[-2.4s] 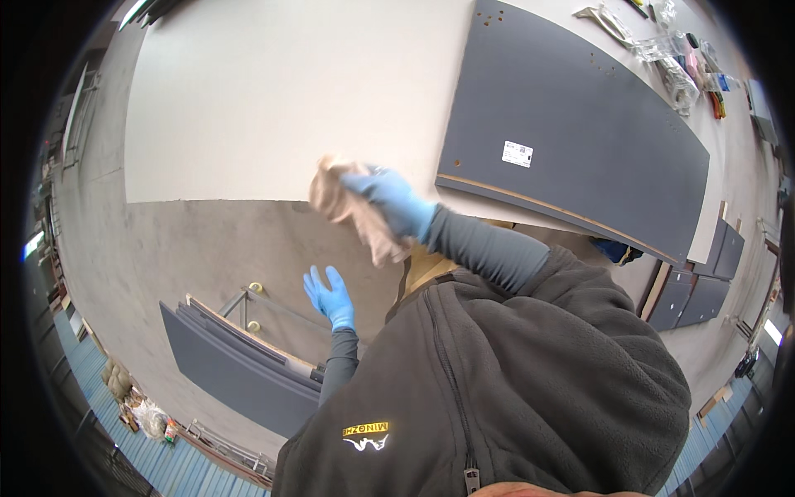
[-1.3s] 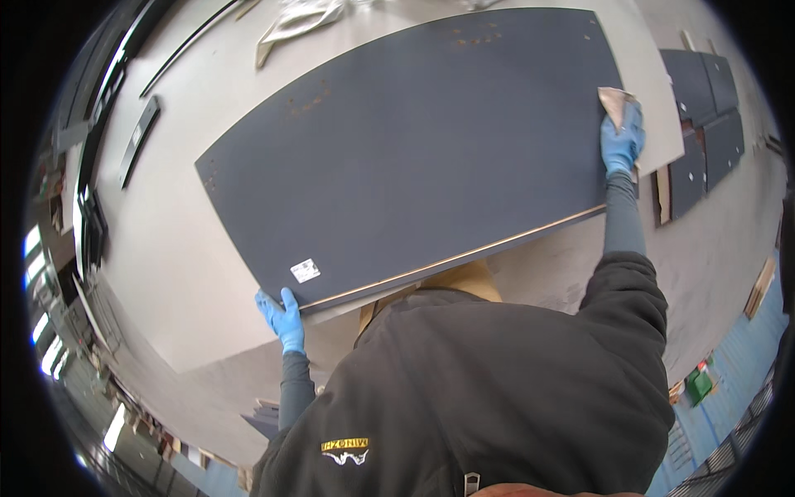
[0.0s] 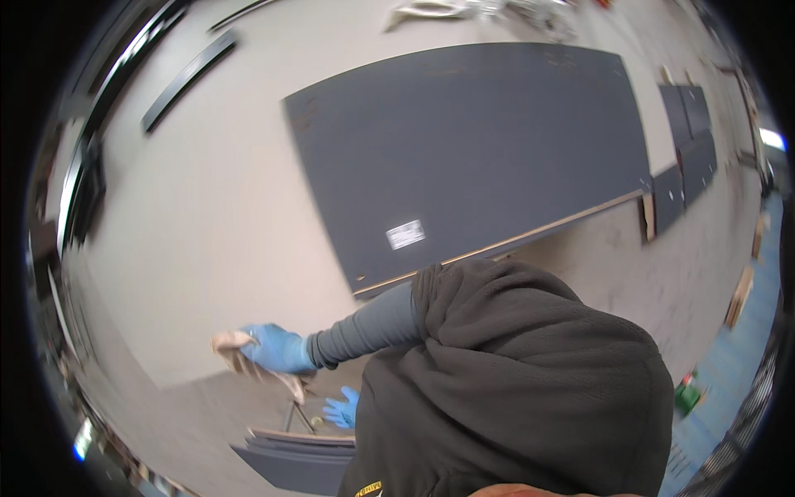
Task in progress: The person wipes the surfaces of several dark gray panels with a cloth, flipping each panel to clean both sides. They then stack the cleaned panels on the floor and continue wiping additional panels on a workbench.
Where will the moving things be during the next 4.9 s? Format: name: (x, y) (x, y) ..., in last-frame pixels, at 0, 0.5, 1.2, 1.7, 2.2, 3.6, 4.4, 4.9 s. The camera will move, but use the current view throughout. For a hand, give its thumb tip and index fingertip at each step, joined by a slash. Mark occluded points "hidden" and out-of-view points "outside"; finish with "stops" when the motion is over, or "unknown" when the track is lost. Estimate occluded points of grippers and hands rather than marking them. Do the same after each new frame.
beige wiping cloth: (248, 357) (653, 152) (598, 134) (573, 126) (582, 134) (582, 134) (582, 134) (576, 124)
left hand: (340, 388)/(319, 395) (348, 260)/(311, 255) (342, 262)/(305, 259) stops
right hand: (235, 341)/(230, 348) (637, 149)/(646, 145) (598, 138)/(612, 121) (592, 129)/(601, 121) (611, 136)/(610, 142) (649, 227)/(656, 235) (602, 144)/(609, 136) (589, 139)/(600, 117)

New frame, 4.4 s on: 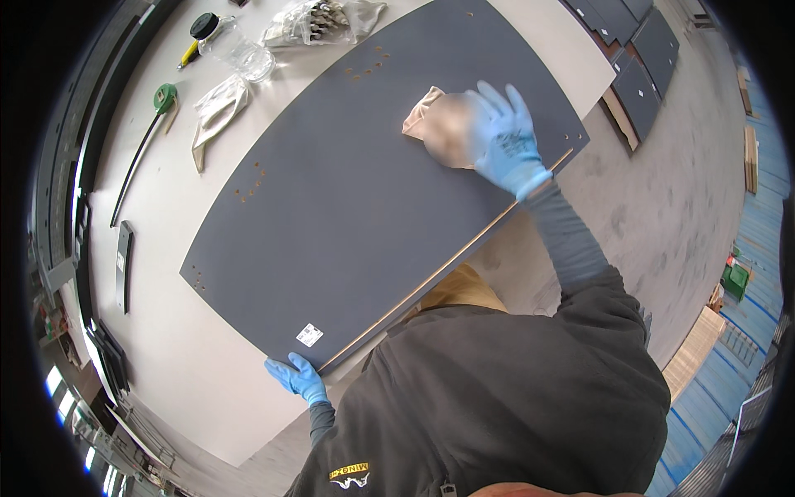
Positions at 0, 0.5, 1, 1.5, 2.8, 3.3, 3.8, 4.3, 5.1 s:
beige wiping cloth: (445, 127) (439, 121) (509, 40) (227, 185) (477, 31) (453, 5) (226, 273) (285, 443) (179, 245)
right hand: (472, 139)/(478, 121) (462, 131)/(458, 100) (487, 53)/(511, 36) (223, 214)/(209, 187) (465, 28)/(475, 20) (433, 22)/(444, 3) (239, 300)/(226, 292) (263, 432)/(269, 431) (162, 280)/(154, 274)

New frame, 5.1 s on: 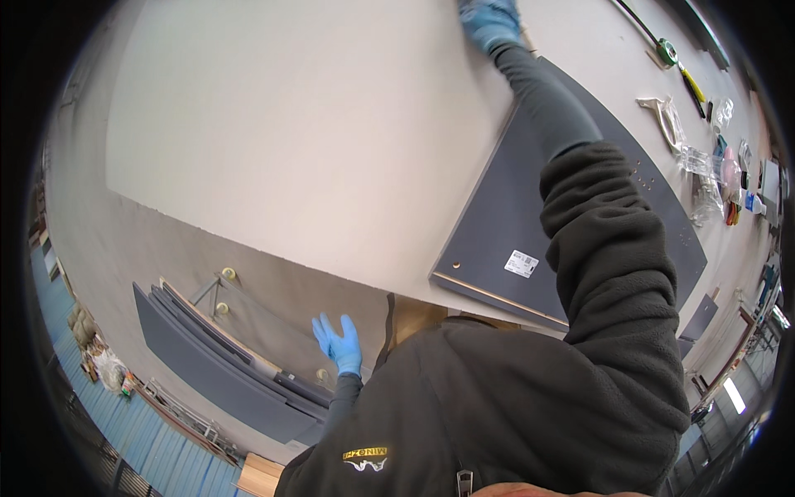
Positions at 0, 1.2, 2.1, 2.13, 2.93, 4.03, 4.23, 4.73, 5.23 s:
beige wiping cloth: (524, 35) (653, 267) (521, 176) (500, 200) (485, 229) (477, 220) (584, 124) (481, 296) (667, 332)
left hand: (345, 319)/(322, 315) (362, 300)/(371, 304) (424, 265)/(430, 281) (424, 266)/(429, 280) (424, 263)/(430, 279) (425, 264)/(430, 279) (425, 264)/(431, 281) (397, 281)/(406, 286) (394, 268)/(404, 277)
right hand: outside (618, 212)/(632, 186) (499, 161)/(498, 142) (482, 199)/(474, 183) (468, 216)/(454, 199) (456, 209)/(445, 188) (521, 87)/(531, 58) (461, 289)/(457, 274) (652, 330)/(656, 329)

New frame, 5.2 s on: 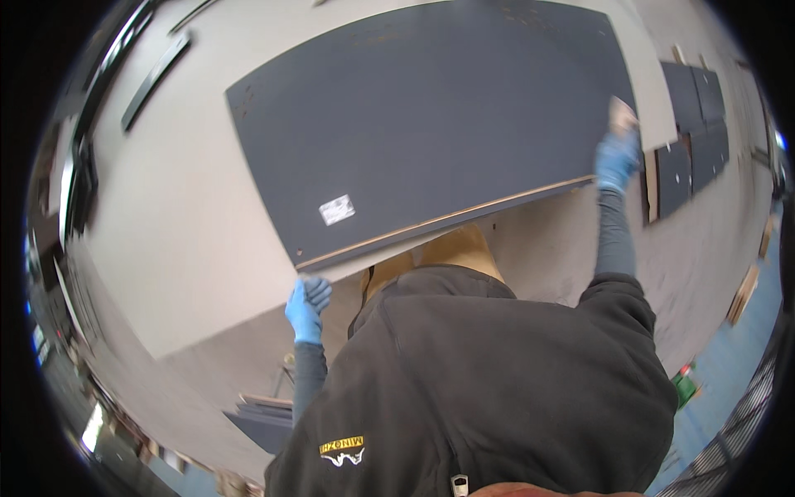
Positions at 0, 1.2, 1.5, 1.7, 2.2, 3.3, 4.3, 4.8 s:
beige wiping cloth: (622, 121) (324, 151) (263, 224) (268, 165) (551, 9) (633, 35) stops
dark gray drilled panel with groove: (441, 118) (441, 118) (441, 118) (441, 118) (441, 118) (452, 119) (478, 161) (662, 215)
left hand: (296, 280)/(315, 279) (299, 261)/(324, 273) (301, 263)/(323, 275) (297, 265)/(322, 278) (281, 277)/(308, 287) (399, 249)/(422, 231) (386, 254)/(406, 228) (635, 225)/(623, 216)
right hand: (605, 134)/(611, 130) (331, 180)/(322, 163) (258, 254)/(241, 243) (267, 186)/(258, 180) (556, 29)/(549, 14) (419, 39)/(423, 24) (562, 78)/(566, 78) (728, 210)/(719, 212)

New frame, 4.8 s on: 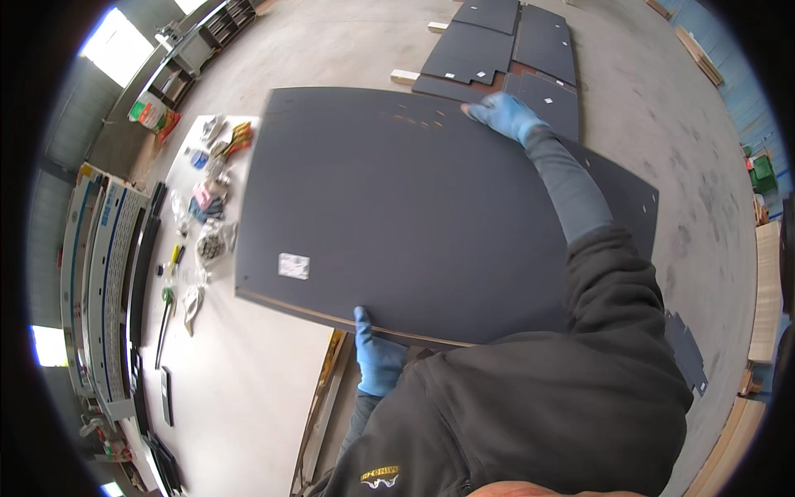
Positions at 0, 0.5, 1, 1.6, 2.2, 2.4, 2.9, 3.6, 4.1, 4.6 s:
dark gray drilled panel with groove: (447, 224) (549, 170) (571, 132) (541, 84) (469, 45) (451, 38) (431, 18) (422, 10) (440, 23) (454, 49)
left hand: (359, 312)/(380, 300) (480, 188)/(486, 195) (504, 115)/(510, 119) (480, 73)/(486, 75) (408, 41)/(412, 44) (399, 30)/(402, 32) (388, 12)/(390, 13) (401, 0)/(400, 2) (418, 10)/(418, 16) (430, 34)/(430, 40)
right hand: (464, 113)/(484, 121) (600, 105)/(605, 120) (628, 108)/(640, 126) (582, 56)/(596, 68) (511, 20)/(527, 30) (499, 17)/(513, 27) outside/(481, 8) (458, 1)/(456, 7) (474, 22)/(472, 27) (482, 55)/(479, 60)

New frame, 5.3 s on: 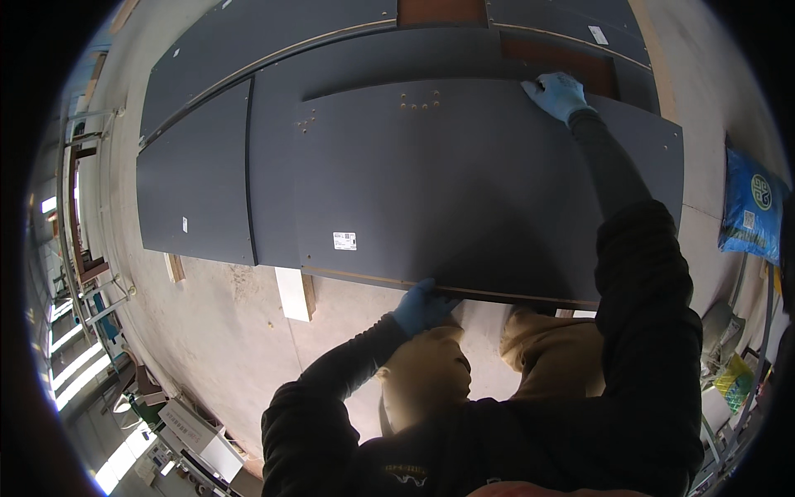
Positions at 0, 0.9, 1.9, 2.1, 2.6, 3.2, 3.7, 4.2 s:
dark gray drilled panel with groove: (478, 186) (489, 187) (503, 185) (506, 185) (516, 183) (508, 187) stops
left hand: (436, 280)/(457, 277) (471, 332)/(482, 321) (303, 202)/(294, 216) (301, 204)/(294, 220) (313, 199)/(306, 217) stops
right hand: (526, 84)/(543, 90) (521, 62)/(518, 51) (661, 221)/(658, 224) (658, 217)/(655, 224) stops

